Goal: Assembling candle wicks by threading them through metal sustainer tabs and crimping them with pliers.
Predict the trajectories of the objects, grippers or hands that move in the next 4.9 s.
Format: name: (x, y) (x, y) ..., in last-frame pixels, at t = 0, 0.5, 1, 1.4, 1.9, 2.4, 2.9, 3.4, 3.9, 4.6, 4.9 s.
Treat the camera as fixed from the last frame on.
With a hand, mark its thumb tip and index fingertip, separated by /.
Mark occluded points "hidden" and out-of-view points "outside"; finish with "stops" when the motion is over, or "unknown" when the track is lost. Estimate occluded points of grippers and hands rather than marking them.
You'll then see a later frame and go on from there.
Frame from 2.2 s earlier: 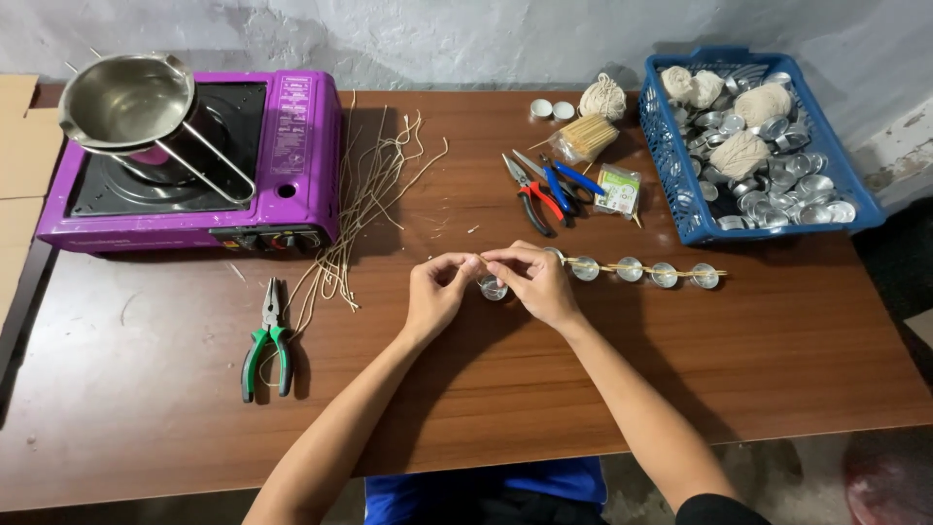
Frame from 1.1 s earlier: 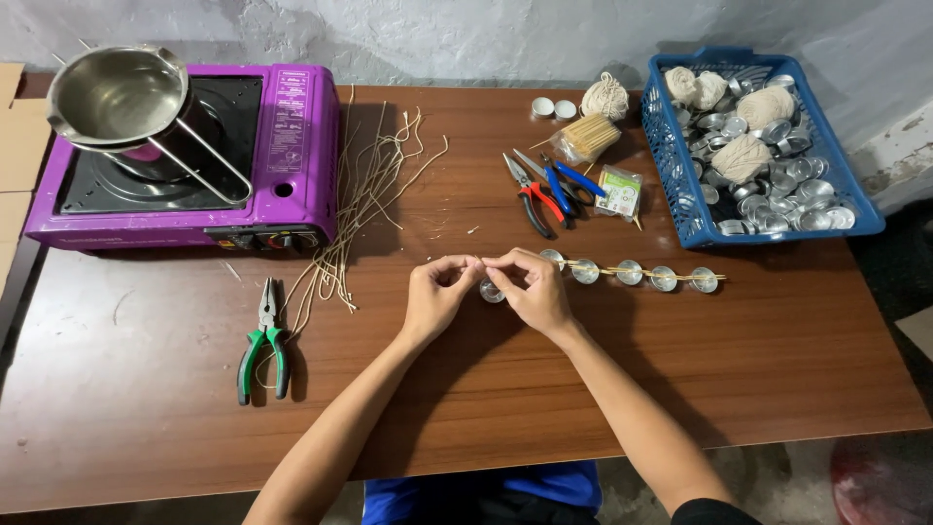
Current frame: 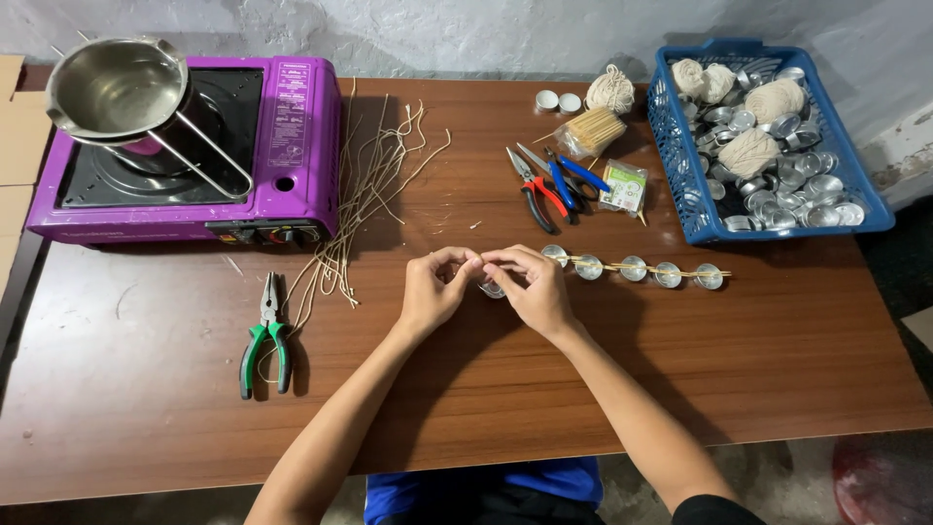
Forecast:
left hand: (481, 261)/(481, 256) (481, 261)/(482, 259) (484, 264)/(484, 263) (483, 267)/(483, 263) (486, 264)/(484, 261) (491, 274)/(489, 267) (468, 265)/(471, 262) (474, 265)/(475, 260) (487, 272)/(482, 267) (461, 264)/(456, 269) (474, 269)/(472, 265)
right hand: (485, 266)/(480, 258) (489, 265)/(486, 258) (490, 268)/(488, 261) (490, 266)/(489, 258) (489, 262)/(487, 258) (495, 254)/(491, 252) (501, 264)/(491, 267) (480, 272)/(479, 273) (496, 254)/(494, 253) (491, 278)/(485, 277) (483, 276)/(483, 272)

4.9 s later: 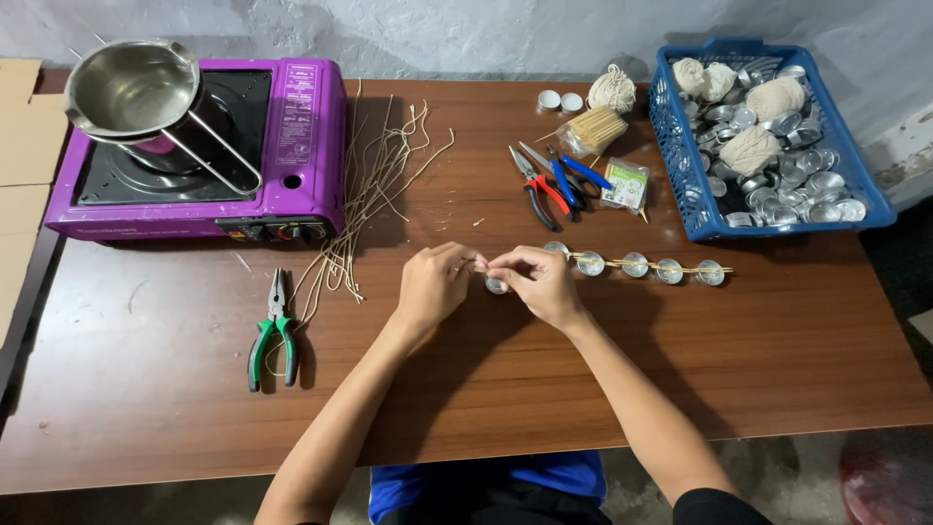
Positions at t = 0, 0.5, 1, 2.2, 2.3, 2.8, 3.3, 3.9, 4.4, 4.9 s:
thin wooden stick: (483, 270) (488, 254) (480, 268) (486, 264) (486, 266) (485, 263) (494, 252) (485, 268) (486, 261) (489, 262)
right hand: (486, 272)/(486, 268) (496, 254)/(494, 246) (486, 272)/(482, 258) (501, 264)/(489, 245) (498, 268)/(486, 246) (494, 264)/(497, 247) (500, 253)/(510, 228) (489, 269)/(492, 243) (491, 267)/(501, 239) (490, 265)/(498, 252)

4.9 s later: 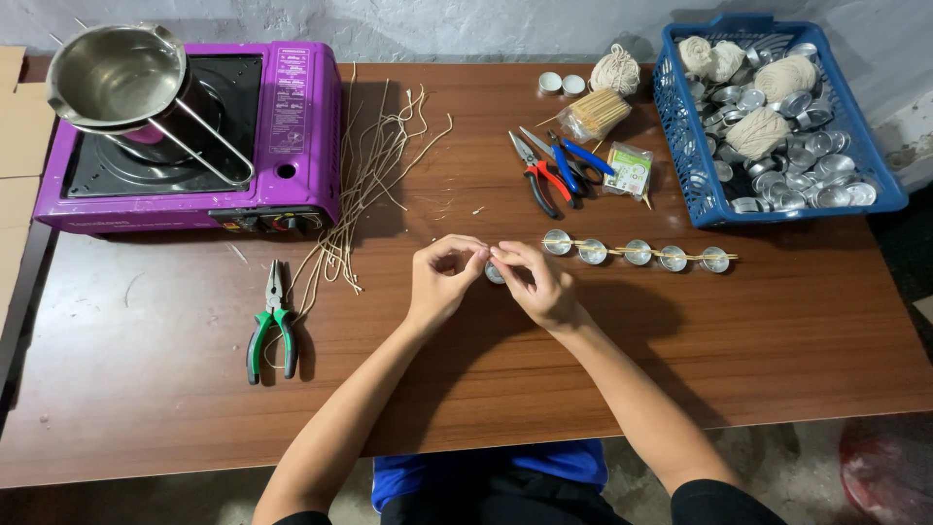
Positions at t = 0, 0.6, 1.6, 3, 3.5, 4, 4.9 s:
red and black pliers: (536, 171) (536, 171) (531, 167) (505, 260) stops
thin wooden stick: (488, 251) (481, 249) (450, 215) (470, 242) stops
left hand: (486, 251)/(486, 253) (472, 242)/(471, 243) (447, 224)/(450, 212) (475, 241)/(472, 247) (471, 239)/(471, 244) (477, 236)/(477, 228) (478, 236)/(477, 235)
right hand: (490, 255)/(498, 241) (488, 253)/(485, 243) (527, 192)/(551, 180) (513, 283)/(540, 283) (504, 285)/(528, 287) (500, 271)/(513, 285) (498, 275)/(511, 286)

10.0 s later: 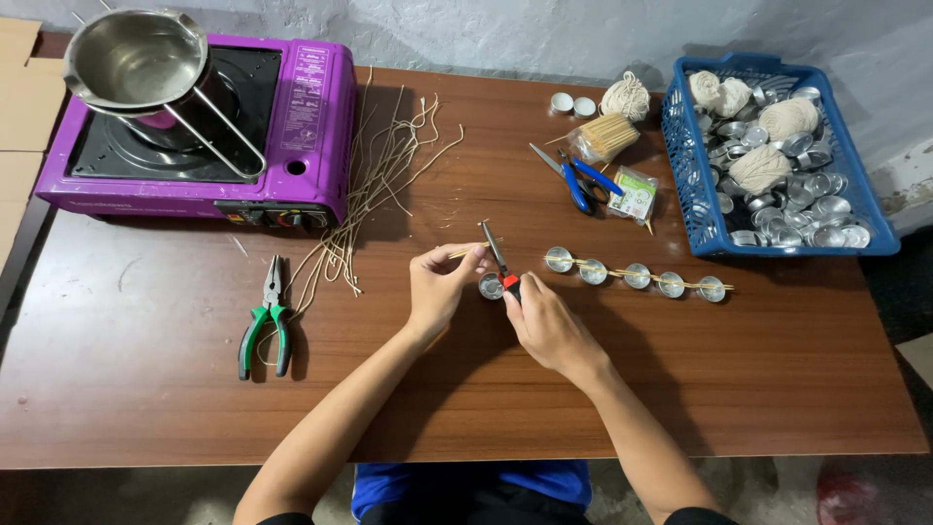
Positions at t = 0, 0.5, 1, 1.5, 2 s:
aluminium tealight cup with wick: (491, 286) (490, 264) stops

